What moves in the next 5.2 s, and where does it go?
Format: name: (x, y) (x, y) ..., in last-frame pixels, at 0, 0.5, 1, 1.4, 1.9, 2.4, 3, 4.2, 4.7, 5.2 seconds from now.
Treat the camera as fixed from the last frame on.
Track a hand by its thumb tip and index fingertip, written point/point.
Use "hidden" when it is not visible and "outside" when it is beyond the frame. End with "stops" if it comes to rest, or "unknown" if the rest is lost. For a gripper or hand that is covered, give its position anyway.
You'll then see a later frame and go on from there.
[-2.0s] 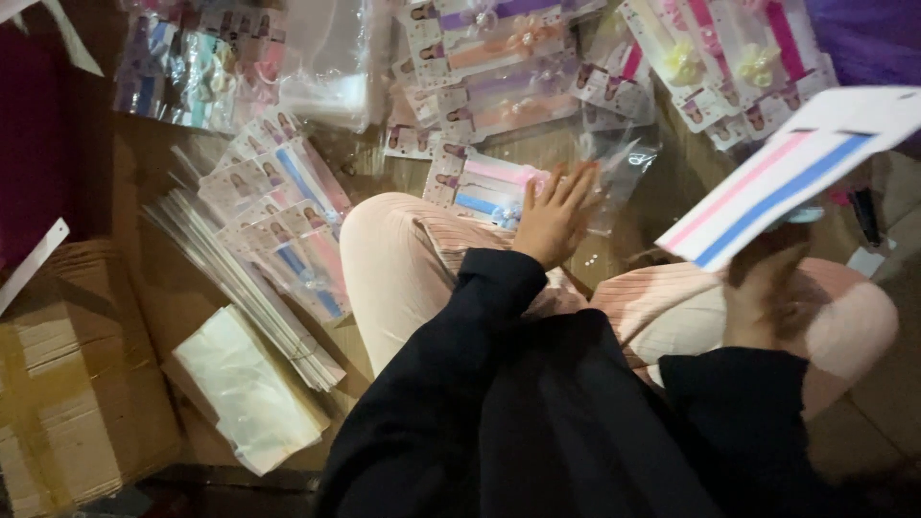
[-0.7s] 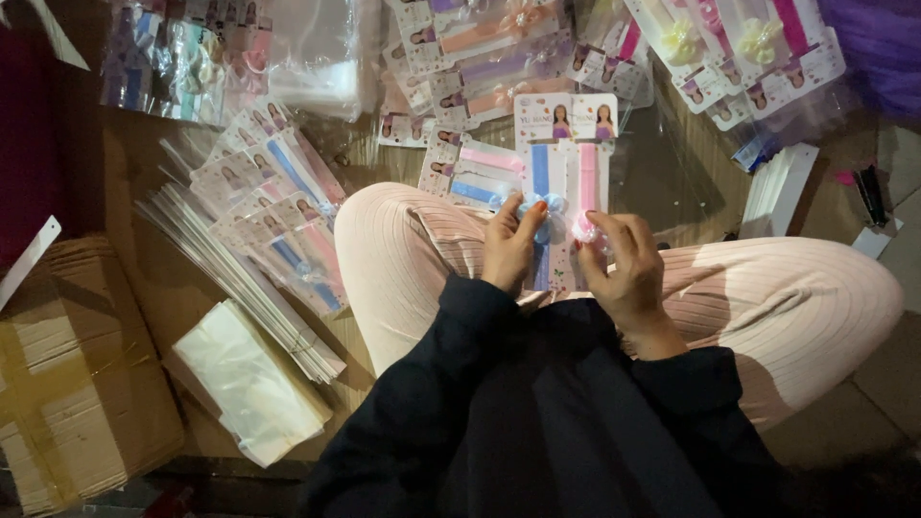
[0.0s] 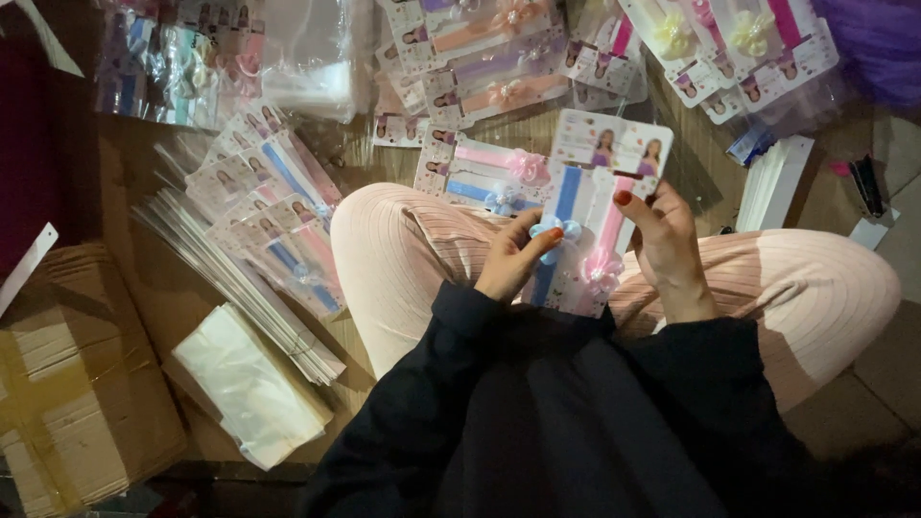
card with blue and pink flower headbands: (590, 216) (580, 238) (576, 245) (586, 243) (582, 248) (580, 243) (577, 239) (595, 230) (608, 218) (625, 212)
left hand: (560, 232)/(560, 216) (583, 203)/(571, 195) (579, 206)/(569, 200) (572, 238)/(561, 211) (569, 210)/(560, 218) (559, 217)/(548, 211) (561, 200)/(552, 209) (569, 248)/(560, 234) (566, 253)/(558, 254) (557, 281)/(558, 279)
right hand: (616, 191)/(622, 176) (577, 208)/(587, 204) (582, 208)/(593, 203) (602, 208)/(609, 203) (589, 203)/(595, 201) (588, 204)/(594, 203) (589, 204)/(593, 206) (612, 197)/(620, 182) (606, 214)/(615, 188) (635, 200)/(648, 181)

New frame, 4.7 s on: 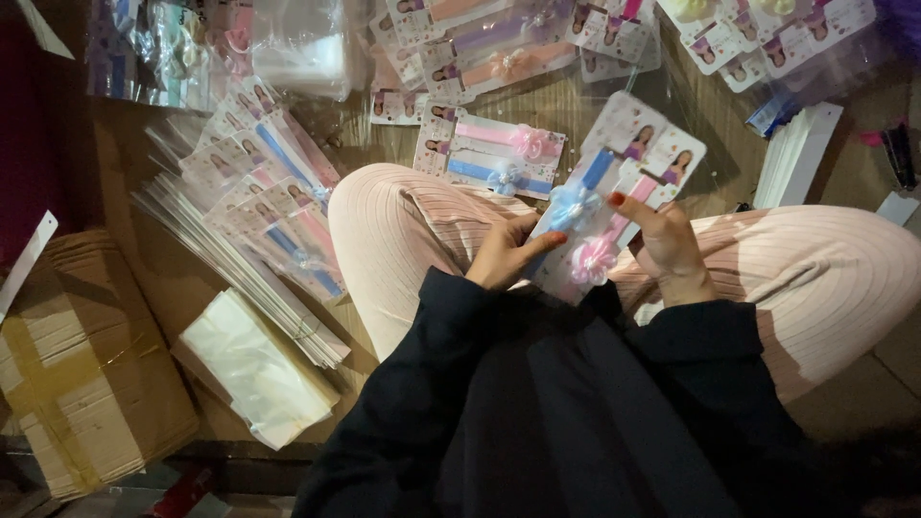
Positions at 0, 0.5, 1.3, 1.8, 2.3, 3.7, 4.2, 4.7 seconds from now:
card with blue and pink flower headbands: (612, 199) (630, 191) (680, 177) (696, 165) (854, 131) (841, 104) (735, 117) (742, 116)
clear plastic sleeve: hidden hidden (571, 125) (540, 54) (608, 138) (587, 238) (600, 271) (590, 275)
left hand: (568, 235)/(560, 237) (558, 265)/(559, 263) (557, 146)/(551, 91) (501, 82)/(516, 46) (532, 161)/(548, 151) (581, 248)/(598, 234) (587, 259)/(595, 256) (582, 264)/(594, 258)
right hand: (610, 194)/(619, 166) (641, 179)/(656, 157) (704, 180)/(705, 172) (727, 153)/(725, 152) (877, 150)/(905, 123) (870, 105)/outside (724, 111)/(807, 1) (736, 97)/(816, 9)

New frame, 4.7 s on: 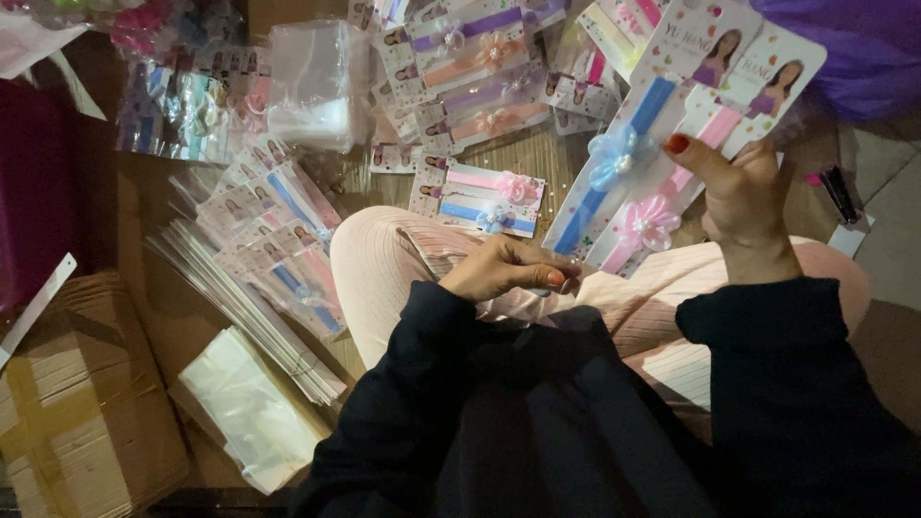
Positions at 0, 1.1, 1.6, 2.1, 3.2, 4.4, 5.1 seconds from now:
card with blue and pink flower headbands: (679, 151) (661, 163) (654, 174) (646, 191) (577, 240) (543, 255) (514, 201)
clear plastic sleeve: (568, 292) (552, 288) (545, 290) (559, 293) (571, 250) (550, 241) (509, 192)
left hand: (560, 282)/(571, 277) (554, 252)/(559, 258) (557, 259)/(560, 260) (555, 252)/(567, 245) (533, 210)/(552, 199) (548, 169)/(578, 161) (434, 141)/(449, 123)
right hand: (673, 137)/(723, 70) (666, 153)/(692, 119) (655, 164)/(690, 118) (636, 197)/(655, 146) (665, 189)/(668, 173) (642, 211)/(608, 209) (592, 260)/(585, 242)

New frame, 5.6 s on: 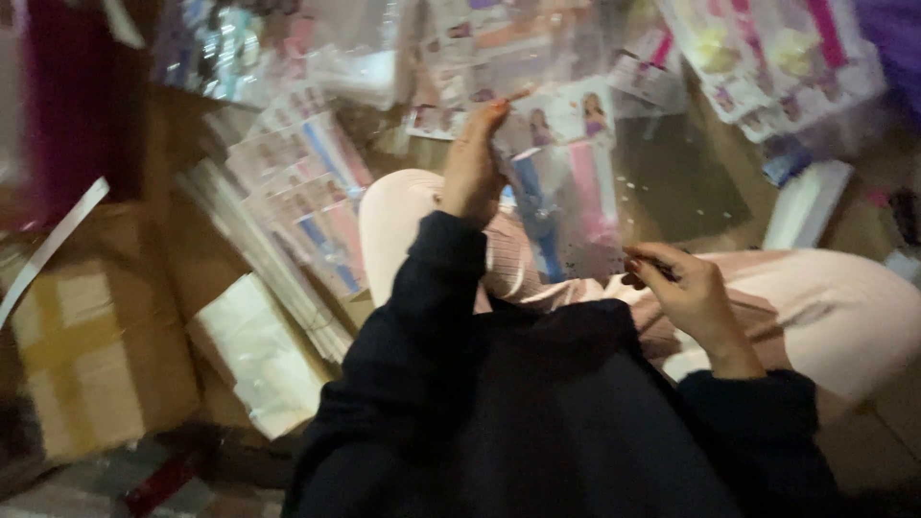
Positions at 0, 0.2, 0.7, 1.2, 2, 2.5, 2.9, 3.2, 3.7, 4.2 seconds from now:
card with blue and pink flower headbands: (558, 187) (464, 162) (302, 260) (315, 256) stops
card with blue and pink flower headbands: (519, 171) (519, 171) (519, 171) (519, 171) (559, 200) (546, 200) (545, 207) (561, 222) (576, 226) (649, 208)
clear plastic sleeve: (555, 176) (460, 155) (296, 254) (312, 251) stops
left hand: (500, 111)/(506, 101) (382, 113)/(400, 92) (223, 227)/(226, 225) (394, 180)/(396, 155) (530, 169)/(522, 171) (547, 201)/(539, 189) (553, 200)/(541, 198) (571, 212)/(559, 211) (583, 225)/(571, 220) (604, 230)/(603, 237)
right hand: (636, 268)/(629, 248) (648, 263)/(647, 234) (638, 259)/(633, 241) (619, 238)/(613, 217) (609, 236)/(629, 180) (591, 245)/(608, 213) (583, 248)/(599, 232) (581, 233)/(597, 216) (605, 238)/(597, 223) (661, 222)/(661, 211)

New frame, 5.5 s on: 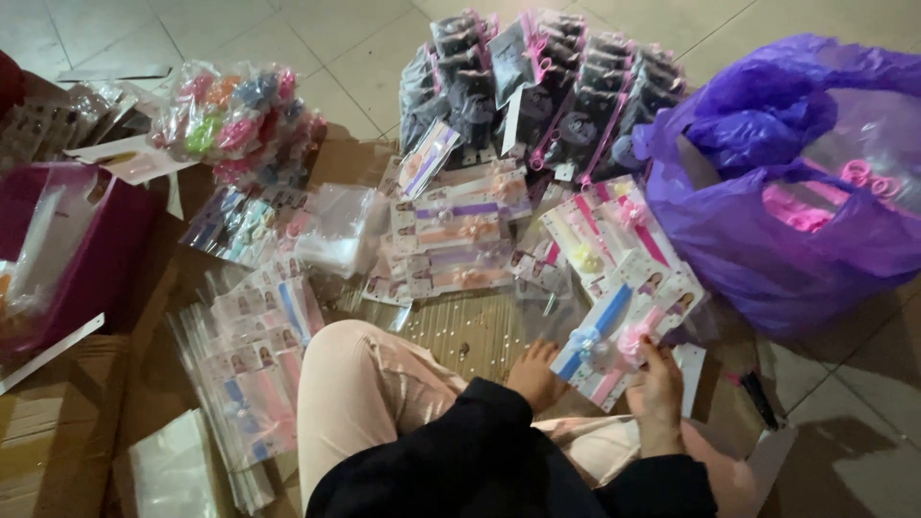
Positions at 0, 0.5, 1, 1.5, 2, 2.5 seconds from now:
card with blue and pink flower headbands: (626, 328) (616, 323) (616, 329) (636, 325) (539, 379) (576, 329)
clear plastic sleeve: (547, 331) (562, 372) (570, 391) (571, 397) (491, 387) (449, 380)
left hand: (569, 387)/(562, 353) (580, 399)/(593, 384) (572, 406)/(575, 394) (556, 373)/(558, 377) (498, 372)/(499, 373) (437, 357)/(456, 363)
right hand: (643, 338)/(648, 334) (627, 333)/(633, 325) (635, 339)/(642, 332) (652, 333)/(656, 330) (564, 381)/(559, 352) (581, 353)/(589, 344)

